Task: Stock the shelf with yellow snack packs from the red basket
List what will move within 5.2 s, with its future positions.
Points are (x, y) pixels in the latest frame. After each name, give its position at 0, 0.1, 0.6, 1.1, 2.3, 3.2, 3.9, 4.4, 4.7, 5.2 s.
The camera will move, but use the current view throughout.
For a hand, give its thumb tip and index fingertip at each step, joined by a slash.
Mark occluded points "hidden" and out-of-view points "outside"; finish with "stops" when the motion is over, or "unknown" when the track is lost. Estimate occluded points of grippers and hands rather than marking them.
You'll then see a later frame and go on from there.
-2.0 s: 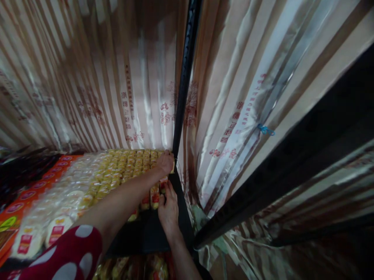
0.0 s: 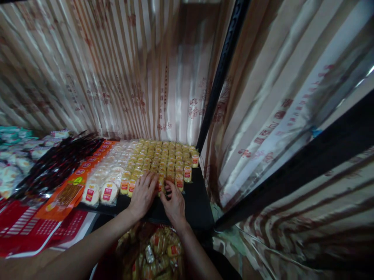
yellow snack pack: (161, 184) (161, 183) (170, 176) (196, 158) (197, 162) (195, 164) (195, 164) hidden hidden hidden
yellow snack pack: hidden hidden hidden hidden hidden (142, 189) (179, 171) (198, 162) (199, 165) (196, 166)
left hand: (155, 187)/(160, 176) (157, 188)/(162, 175) (168, 171)/(171, 165) (193, 157)/(198, 152) (194, 161)/(198, 157) (143, 192)/(145, 185) (178, 170)/(177, 163) (197, 163)/(200, 156) (198, 165)/(202, 158) (196, 164)/(197, 162)
right hand: (164, 192)/(165, 182) (164, 191)/(166, 182) (182, 185)/(183, 175) (186, 186)/(187, 173) (190, 183)/(186, 177) (152, 202)/(144, 194) (187, 184)/(190, 172) (185, 187)/(186, 174) (185, 189)/(185, 175) (189, 187)/(186, 176)

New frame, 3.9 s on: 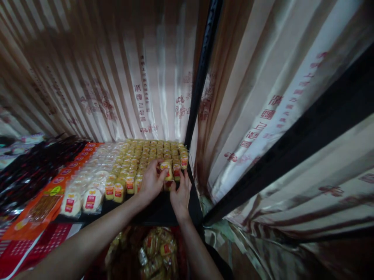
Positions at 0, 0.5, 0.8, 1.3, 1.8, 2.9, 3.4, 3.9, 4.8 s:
yellow snack pack: (167, 170) (186, 159) (188, 161) (185, 162) (184, 166) (184, 166) (184, 166) hidden hidden
yellow snack pack: (119, 192) (119, 192) (119, 192) (119, 192) (119, 192) (121, 194) (175, 170) (189, 170) hidden
left hand: (165, 168)/(164, 162) (185, 160)/(187, 153) (186, 162)/(189, 155) (184, 161)/(185, 159) (175, 165)/(179, 159) (120, 199)/(120, 195) (172, 169)/(174, 159) (187, 170)/(190, 163) (195, 163)/(195, 163)
right hand: (175, 182)/(178, 170) (174, 186)/(174, 172) (174, 188)/(173, 173) (178, 185)/(175, 173) (170, 185)/(166, 179) (140, 203)/(132, 195) (189, 182)/(191, 174) (190, 182)/(190, 173) (184, 179)/(184, 172)

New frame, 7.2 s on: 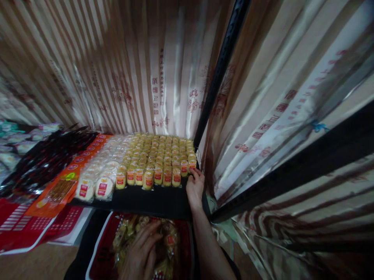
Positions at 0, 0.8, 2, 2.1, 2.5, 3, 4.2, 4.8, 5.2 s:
yellow snack pack: (148, 179) (148, 179) (179, 174) (187, 172) (196, 170) stops
left hand: (151, 247)/(163, 237) (145, 191)/(143, 179) (180, 179)/(176, 170) (187, 178)/(185, 171) (194, 175)/(193, 169) (191, 177)/(192, 168) (193, 181)/(197, 176) (169, 196)/(172, 189) (140, 197)/(137, 183)
right hand: (192, 177)/(189, 170) (156, 190)/(151, 180) (201, 182)/(201, 171) (206, 182)/(205, 172) (200, 182)/(196, 175) (198, 180)/(194, 173) (195, 179)/(192, 174) (184, 182)/(180, 175) (146, 196)/(142, 184)

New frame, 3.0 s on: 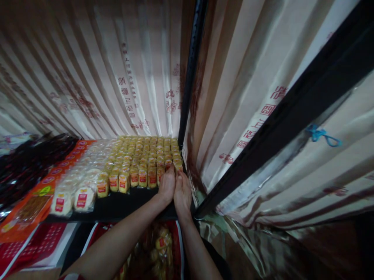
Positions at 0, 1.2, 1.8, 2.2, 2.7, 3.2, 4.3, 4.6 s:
yellow snack pack: (124, 183) (124, 183) (124, 183) (124, 183) (124, 184) (141, 177) (172, 171) (170, 169)
left hand: (175, 174)/(176, 166) (176, 178)/(180, 173) (152, 197)/(156, 189) (123, 202)/(119, 188) (122, 194)/(122, 187) (142, 186)/(139, 184) (167, 182)/(167, 173) (169, 183)/(171, 174)
right hand: (181, 177)/(178, 171) (178, 177)/(176, 172) (166, 180)/(163, 174) (129, 200)/(124, 188) (130, 196)/(125, 186) (150, 188)/(147, 178) (173, 180)/(173, 175) (174, 182)/(172, 174)

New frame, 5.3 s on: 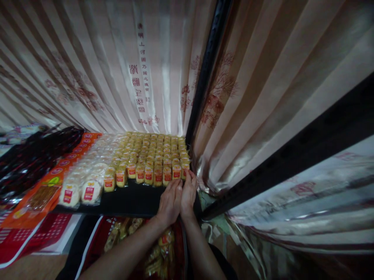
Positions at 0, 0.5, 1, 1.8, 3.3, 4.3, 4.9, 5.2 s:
left hand: (180, 186)/(183, 180) (179, 183)/(181, 177) (178, 185)/(184, 178) (166, 190)/(170, 183) (169, 180)/(169, 172) (175, 187)/(179, 182) (177, 192)/(180, 181) (177, 193)/(181, 181)
right hand: (186, 182)/(185, 170) (185, 182)/(186, 168) (184, 179)/(184, 169) (179, 181)/(178, 170) (184, 181)/(183, 174) (181, 189)/(179, 181) (180, 188)/(178, 177) (180, 187)/(178, 176)

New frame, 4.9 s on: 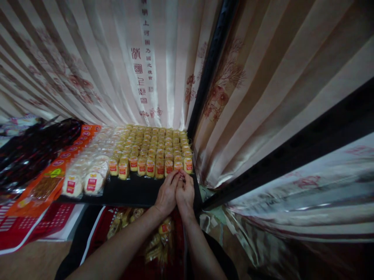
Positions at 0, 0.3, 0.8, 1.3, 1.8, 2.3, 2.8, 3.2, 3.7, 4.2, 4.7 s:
left hand: (178, 185)/(182, 174) (179, 185)/(183, 174) (180, 185)/(183, 175) (180, 187)/(182, 174) (181, 188)/(182, 175) (182, 189)/(183, 179) (158, 234)/(166, 232) (123, 243)/(128, 234) (126, 220)/(132, 211) (130, 218)/(137, 212) (123, 222)/(129, 219)
right hand: (181, 180)/(179, 170) (181, 179)/(180, 169) (185, 179)/(186, 168) (184, 178)/(185, 168) (185, 177)/(185, 169) (185, 177)/(182, 169) (161, 189)/(156, 186) (130, 241)/(125, 244) (137, 234)/(133, 230) (142, 235)/(140, 232) (138, 233)/(134, 218)

